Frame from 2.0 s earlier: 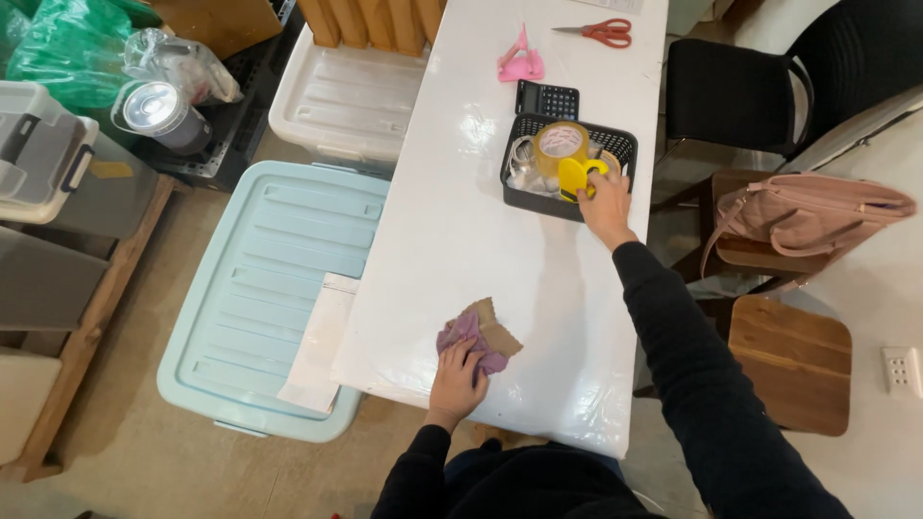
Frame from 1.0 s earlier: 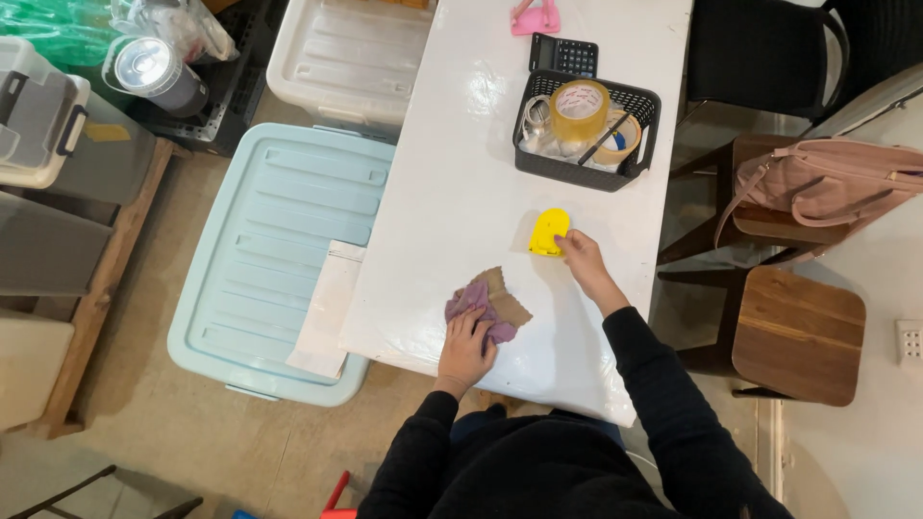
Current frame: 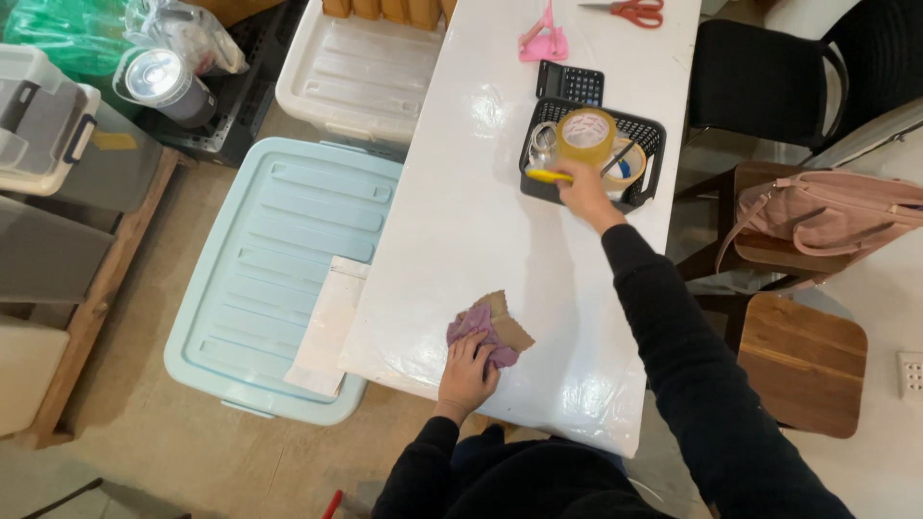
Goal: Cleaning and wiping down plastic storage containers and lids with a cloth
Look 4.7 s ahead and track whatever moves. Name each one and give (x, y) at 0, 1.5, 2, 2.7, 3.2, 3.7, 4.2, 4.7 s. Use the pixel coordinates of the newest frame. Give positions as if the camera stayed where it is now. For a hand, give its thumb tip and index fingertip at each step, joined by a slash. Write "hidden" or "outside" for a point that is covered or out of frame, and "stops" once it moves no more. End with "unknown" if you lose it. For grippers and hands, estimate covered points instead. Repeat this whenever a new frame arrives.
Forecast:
right hand: (556, 179)/(548, 167) (492, 370)/(480, 340) (491, 368)/(493, 371) stops

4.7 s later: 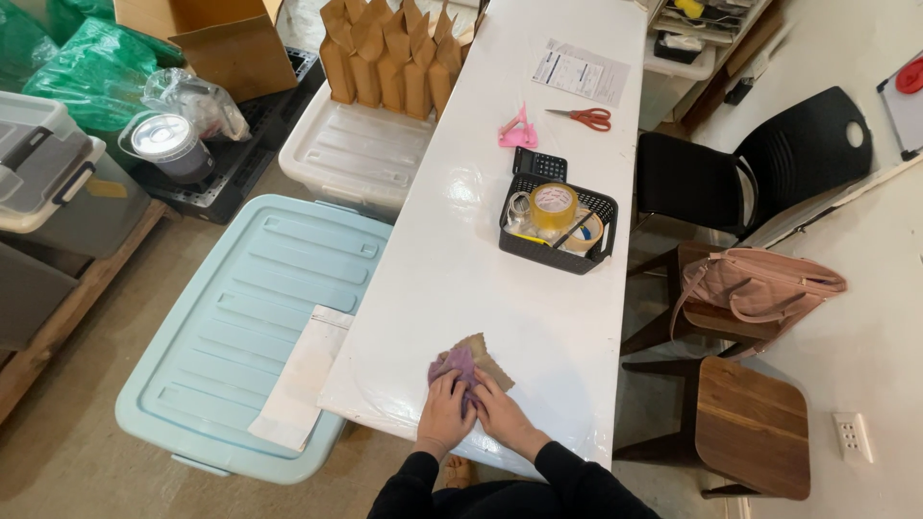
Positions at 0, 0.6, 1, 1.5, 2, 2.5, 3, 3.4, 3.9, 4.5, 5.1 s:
purple and brown cloth: (467, 368) (468, 366) (468, 365) (472, 367) (475, 377) (491, 397) (506, 421) (389, 393) (352, 372) (150, 481) outside
left hand: (471, 402)/(467, 385) (471, 402)/(469, 385) (471, 402)/(469, 385) (469, 399)/(468, 383) (445, 396)/(449, 386) (403, 442)/(407, 434) (399, 471)/(404, 462) outside/(333, 510) outside outside outside
right hand: (472, 401)/(472, 398) (473, 401)/(470, 395) (472, 401)/(469, 394) (474, 404)/(470, 395) (457, 412)/(459, 379) (457, 438)/(456, 399) (492, 476)/(470, 447) (379, 438)/(353, 417) (327, 402)/(324, 397) (112, 466)/(123, 474) outside

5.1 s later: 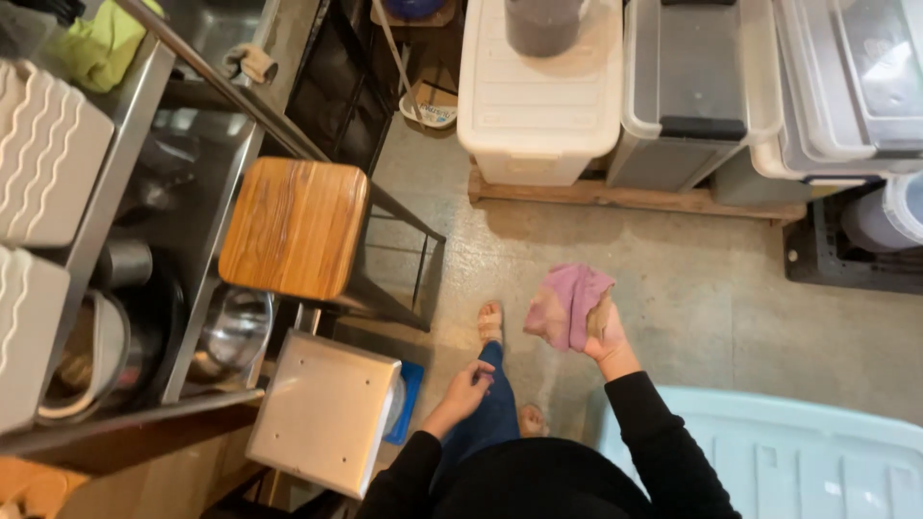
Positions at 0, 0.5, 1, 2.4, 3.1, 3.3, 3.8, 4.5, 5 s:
purple and brown cloth: (571, 306) (544, 107) outside outside (560, 87) (485, 86) (555, 80) (582, 133) (453, 130)
left hand: (489, 373)/(494, 366) (498, 174)/(502, 170) outside/(531, 9) outside (493, 105)/(488, 98) (479, 111)/(478, 105) (442, 127)/(445, 126) (435, 139)/(438, 139) (445, 115)/(443, 119)
right hand: (596, 276)/(567, 273) (571, 78)/(543, 80) outside outside (538, 99)/(554, 80) (477, 102)/(474, 79) (538, 95)/(540, 77) (579, 145)/(581, 138) (454, 131)/(453, 128)

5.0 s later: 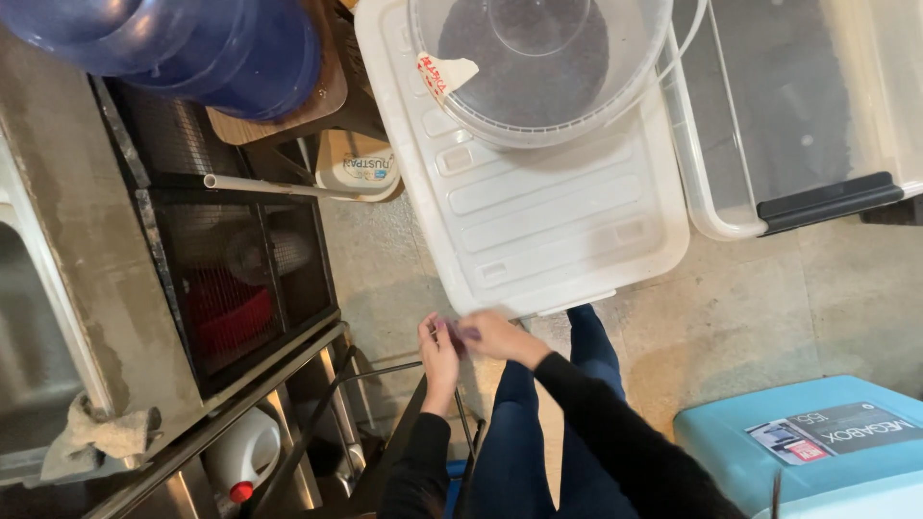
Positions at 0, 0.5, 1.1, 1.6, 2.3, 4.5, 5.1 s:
purple and brown cloth: (461, 333) (643, 241) (483, 285) (402, 144) (525, 193) (618, 165) (476, 136)
clear lidded bucket with dark contents: (535, 43) (535, 43) (535, 43) (535, 43) (535, 43) (564, 336) (594, 266)
left hand: (441, 323)/(437, 316) (460, 324)/(461, 316) (459, 304)/(453, 298) (448, 308)/(447, 298) (465, 269)/(454, 258) (503, 393)/(476, 373) (526, 269)/(508, 270)
right hand: (465, 334)/(460, 327) (631, 256)/(628, 239) (474, 312)/(465, 300) (417, 158)/(404, 153) (537, 191)/(521, 179) (622, 178)/(606, 181) (490, 145)/(478, 138)

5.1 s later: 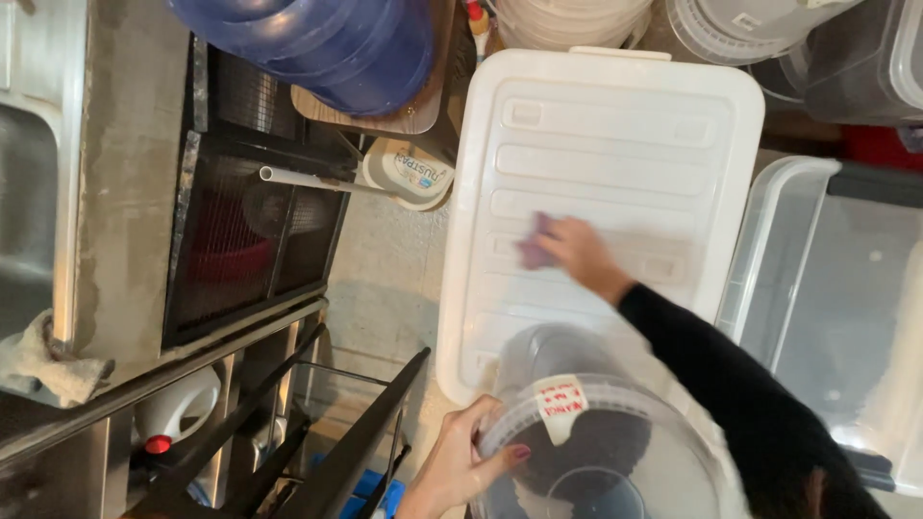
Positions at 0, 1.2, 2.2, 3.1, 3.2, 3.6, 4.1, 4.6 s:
purple and brown cloth: (539, 242) (467, 218) (504, 76) (557, 133) (703, 151) (508, 182) (590, 234) (698, 245)
clear lidded bucket with dark contents: (591, 447) (563, 396) stops
left hand: (531, 447)/(512, 429) (424, 252)/(423, 243) (477, 205)/(471, 171) stops
right hand: (548, 256)/(540, 246) (479, 226)/(459, 215) (514, 101)/(493, 67) (564, 153)/(548, 138) (683, 176)/(674, 157) (517, 203)/(501, 184) (584, 256)/(573, 243) (703, 251)/(694, 238)

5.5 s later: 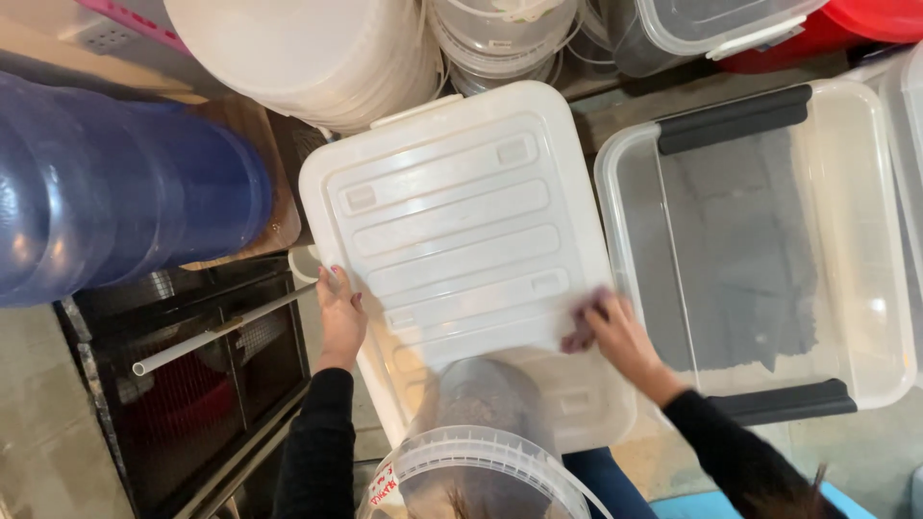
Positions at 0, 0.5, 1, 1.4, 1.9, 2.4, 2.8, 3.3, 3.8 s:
purple and brown cloth: (586, 321) (415, 158) (486, 213) (549, 230) (492, 280) (578, 384) (593, 488) (571, 359) (469, 300)
clear lidded bucket with dark contents: (479, 461) (479, 461) (479, 461) (479, 461) (479, 461) outside outside (434, 381) (443, 329)
left hand: (358, 297)/(338, 267) (360, 295)/(339, 267) (361, 298)/(339, 270) (358, 297)/(338, 270) (357, 311)/(326, 281) outside/(377, 503) outside (295, 449)/(293, 398) (274, 384)/(310, 345)
right hand: (590, 308)/(586, 299) (404, 172)/(398, 157) (473, 238)/(463, 233) (536, 257)/(525, 247) (484, 299)/(480, 293) (580, 369)/(565, 366) (592, 479)/(567, 467) (551, 333)/(548, 326) (486, 299)/(474, 241)

